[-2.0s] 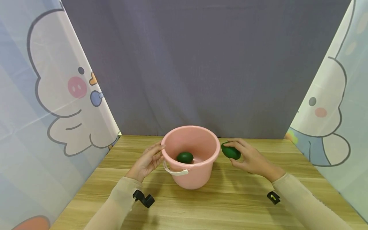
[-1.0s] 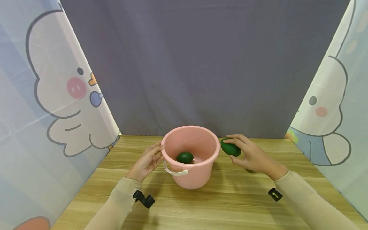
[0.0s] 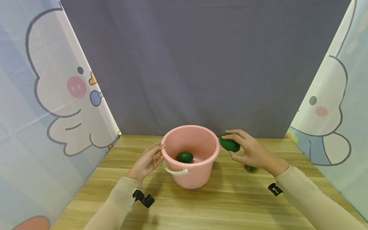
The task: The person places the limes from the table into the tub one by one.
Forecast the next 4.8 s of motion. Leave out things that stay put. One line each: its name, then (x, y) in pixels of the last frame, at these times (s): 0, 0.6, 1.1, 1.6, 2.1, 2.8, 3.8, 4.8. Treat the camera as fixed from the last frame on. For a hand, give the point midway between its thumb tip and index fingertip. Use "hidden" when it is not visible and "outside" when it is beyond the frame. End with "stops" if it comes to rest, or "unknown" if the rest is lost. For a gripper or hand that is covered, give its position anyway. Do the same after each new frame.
green lime: (229, 143) (228, 141) (225, 140) (223, 139) (221, 138) (218, 138) (211, 139) (207, 139)
right hand: (228, 147) (227, 146) (225, 144) (221, 144) (219, 143) (216, 143) (209, 143) (203, 143)

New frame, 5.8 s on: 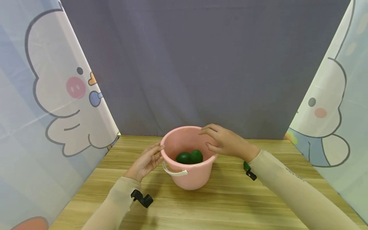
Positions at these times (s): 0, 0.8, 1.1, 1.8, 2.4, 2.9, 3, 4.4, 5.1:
right hand: (203, 141) (206, 143) (207, 143) (214, 143) (221, 144) (228, 145) (228, 145) (243, 160) (247, 166)

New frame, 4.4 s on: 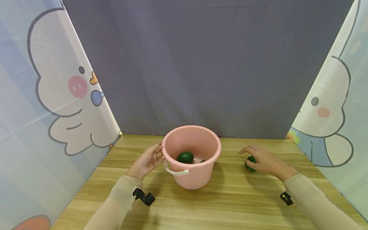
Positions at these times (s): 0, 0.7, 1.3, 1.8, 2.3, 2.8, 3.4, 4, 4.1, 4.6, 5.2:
green lime: (251, 164) (251, 164) (252, 165) (252, 165) (251, 165) (252, 165) (251, 163) (250, 162) (249, 161) (246, 160) (244, 157)
right hand: (245, 159) (249, 165) (251, 168) (250, 169) (249, 169) (249, 169) (248, 166) (247, 164) (246, 164) (243, 163) (242, 160)

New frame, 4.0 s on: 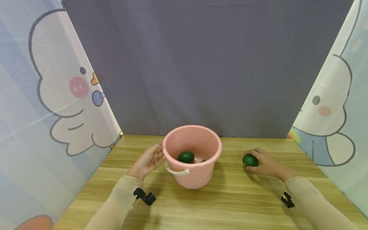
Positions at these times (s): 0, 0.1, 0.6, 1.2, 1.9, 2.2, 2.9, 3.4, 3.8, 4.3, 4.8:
green lime: (251, 161) (250, 161) (247, 159) (245, 156) (243, 154) (242, 154) (239, 151) (237, 149) (236, 148) (234, 146) (233, 145)
right hand: (248, 164) (247, 164) (244, 162) (243, 160) (240, 157) (240, 157) (237, 155) (235, 153) (234, 152) (233, 150) (231, 148)

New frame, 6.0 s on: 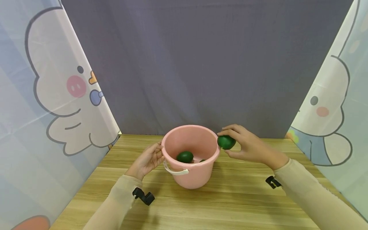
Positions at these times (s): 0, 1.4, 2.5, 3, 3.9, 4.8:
green lime: (227, 141) (218, 139) (207, 147) (190, 160) stops
right hand: (224, 145) (215, 143) (208, 146) (214, 144) (220, 146) (229, 148)

